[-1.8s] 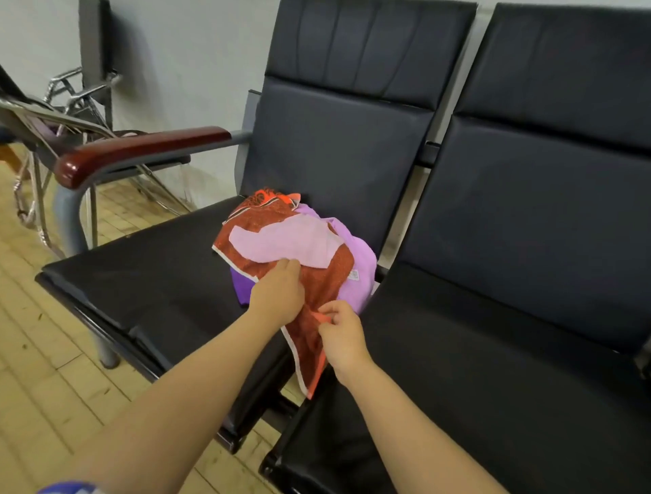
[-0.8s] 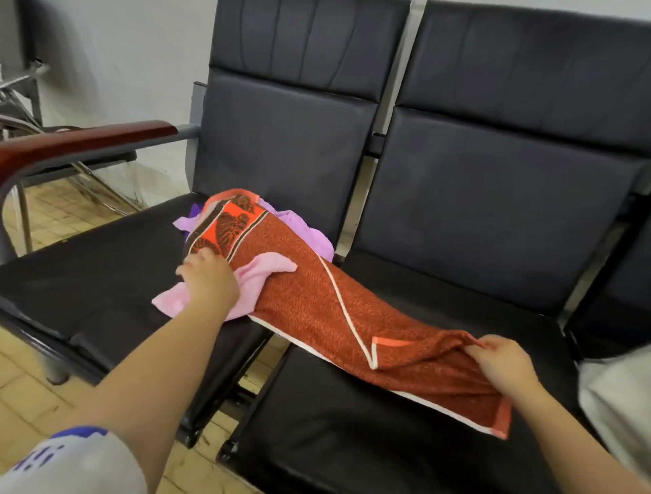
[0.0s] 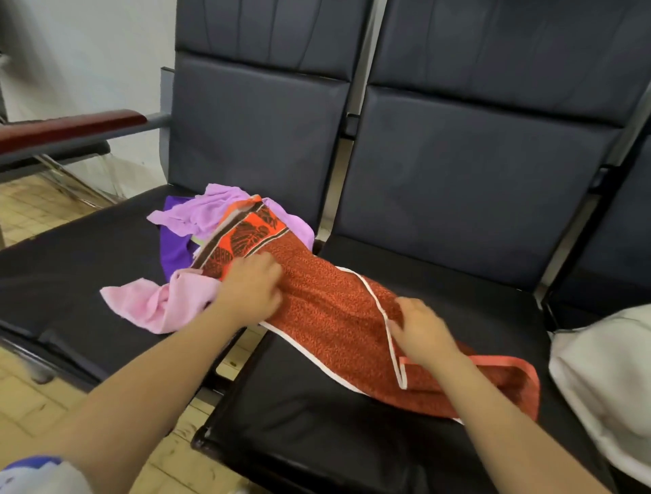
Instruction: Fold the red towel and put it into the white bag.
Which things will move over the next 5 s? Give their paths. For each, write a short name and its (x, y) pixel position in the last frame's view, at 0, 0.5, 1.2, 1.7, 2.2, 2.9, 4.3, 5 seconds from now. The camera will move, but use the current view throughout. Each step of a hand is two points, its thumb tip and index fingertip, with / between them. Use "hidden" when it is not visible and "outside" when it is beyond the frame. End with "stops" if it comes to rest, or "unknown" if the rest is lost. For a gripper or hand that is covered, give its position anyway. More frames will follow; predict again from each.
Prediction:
red leaf-patterned towel: (336, 321) (378, 334) (388, 388) (467, 245) (548, 294) (529, 276) (544, 304) (614, 320)
left hand: (280, 291)/(271, 281) (318, 340)/(332, 342) (329, 371)/(320, 369) (354, 136)/(344, 154) (376, 131)/(389, 94) (397, 125)/(394, 128) (642, 134)/outside (536, 239)/(516, 223)
right hand: (388, 321)/(397, 302) (431, 336)/(439, 341) (409, 395)/(427, 386) outside outside outside outside/(621, 129) outside

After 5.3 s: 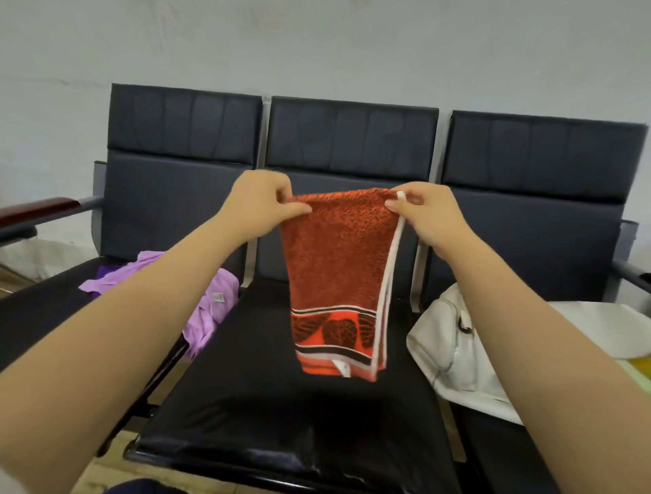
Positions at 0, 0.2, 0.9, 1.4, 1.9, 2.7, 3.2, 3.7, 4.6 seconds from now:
red leaf-patterned towel: (340, 275) (322, 276) (337, 290) (336, 339) (332, 378) (333, 376) (334, 377) (333, 389) (337, 400)
left hand: (308, 205)/(284, 208) (300, 209)/(288, 190) (305, 204)/(302, 202) (295, 374)/(295, 372) (312, 483)/(319, 402) (300, 405)/(303, 402) (294, 400)/(299, 397) (308, 401)/(297, 404) (314, 403)/(305, 398)
right hand: (387, 206)/(381, 202) (393, 208)/(392, 206) (390, 206)/(387, 207) (389, 370)/(384, 368) (368, 464)/(352, 420) (365, 411)/(369, 402) (369, 409)/(363, 402) (362, 410)/(358, 403) (368, 405)/(358, 402)

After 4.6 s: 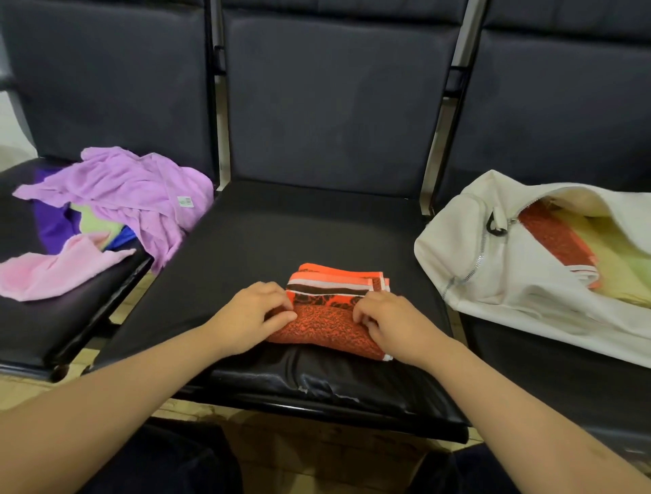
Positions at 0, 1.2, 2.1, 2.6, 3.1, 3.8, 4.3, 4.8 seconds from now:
red leaf-patterned towel: (329, 316) (318, 312) (364, 252) (482, 221) outside (617, 250) (572, 254) (591, 273)
white bag: (544, 275) (544, 275) (544, 275) (544, 275) (586, 299) (594, 302) (586, 305) (587, 304)
left hand: (300, 321)/(292, 314) (296, 323)/(289, 291) (373, 216)/(386, 237) (512, 160)/(484, 188) (577, 241)/(561, 241) (590, 163)/(627, 143) (596, 169)/(642, 152) (574, 197)/(627, 170)
right hand: (366, 319)/(354, 317) (352, 326)/(345, 298) (390, 256)/(392, 264) (523, 194)/(481, 204) outside (646, 219)/(639, 200) (587, 206)/(583, 188) (563, 208)/(552, 205)

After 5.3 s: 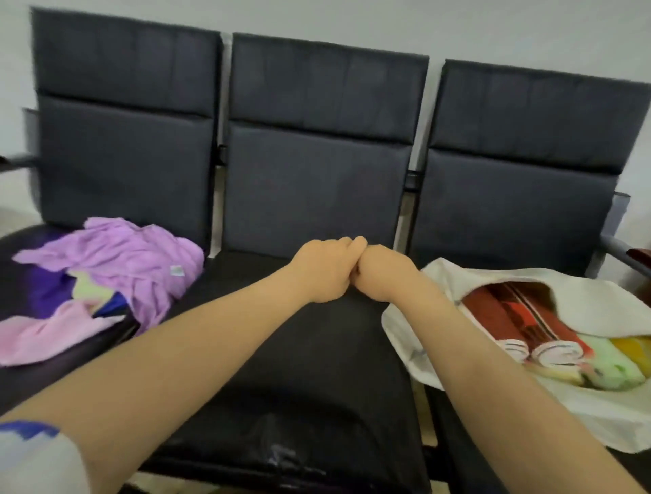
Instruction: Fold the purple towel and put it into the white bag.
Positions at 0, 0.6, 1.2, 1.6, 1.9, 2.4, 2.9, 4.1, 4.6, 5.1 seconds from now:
light purple towel: (158, 257) (158, 257) (170, 265) (194, 243) (239, 294) (283, 369) (270, 369) (282, 390) (309, 291) (311, 254)
left hand: (349, 269)/(359, 248) (128, 306)/(123, 291) (141, 285)/(136, 279) (146, 265)/(141, 270) (227, 311)/(216, 286) (263, 383)/(255, 377) (163, 396)/(157, 395) (217, 329)/(218, 333) (190, 191)/(194, 187) (191, 194)/(188, 155)
right hand: (356, 270)/(357, 278) (155, 316)/(154, 303) (156, 286)/(160, 274) (219, 210)/(209, 206) (315, 259)/(333, 256) (328, 346)/(322, 338) (359, 377)/(363, 380) (324, 391)/(326, 384) (399, 195)/(412, 181) (439, 134)/(439, 125)

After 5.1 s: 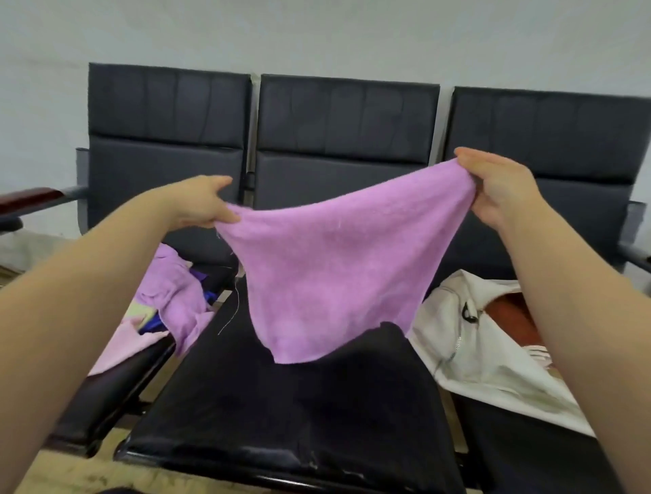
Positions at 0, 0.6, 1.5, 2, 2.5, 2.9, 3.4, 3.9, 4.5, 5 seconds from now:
light purple towel: (336, 270) (337, 287) (334, 276) (337, 270) (326, 292) (332, 291) (355, 276) (372, 270) (344, 261) (337, 263)
left hand: (236, 219)/(232, 185) (235, 208)/(238, 200) (230, 170)/(239, 174) (222, 177)/(231, 165) (240, 192)/(245, 188) (339, 199)/(361, 184) (327, 217)/(328, 200) (324, 229)/(310, 232) (297, 150)/(292, 146) (295, 156)/(294, 154)
right hand: (455, 159)/(454, 151) (457, 185)/(454, 180) (462, 183)/(454, 187) (456, 194)/(452, 173) (420, 203)/(424, 204) (331, 166)/(336, 199) (381, 146)/(361, 146) (390, 167)/(390, 151) (416, 145)/(419, 138) (399, 159)/(398, 159)

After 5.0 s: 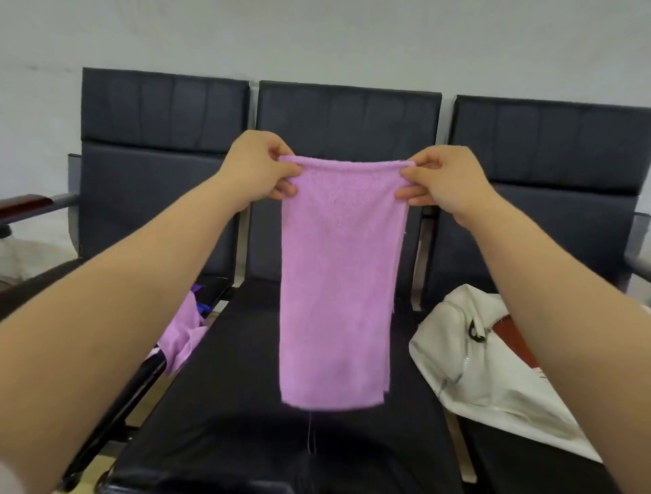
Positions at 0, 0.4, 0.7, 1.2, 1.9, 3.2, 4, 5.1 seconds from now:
light purple towel: (338, 280) (332, 306) (323, 404) (323, 404) (322, 401) (319, 407) (318, 422) (326, 409)
left hand: (294, 168)/(293, 165) (287, 322)/(286, 316) (270, 486)/(279, 463) (272, 429)/(273, 438) (290, 439)/(290, 419) (283, 441)/(289, 415) (291, 445)/(290, 412) (298, 375)/(285, 381)
right hand: (404, 171)/(404, 171) (394, 322)/(392, 317) (389, 492)/(385, 483) (383, 448)/(384, 445) (354, 437)/(359, 417) (360, 443)/(354, 427) (352, 459)/(349, 427) (365, 404)/(353, 404)

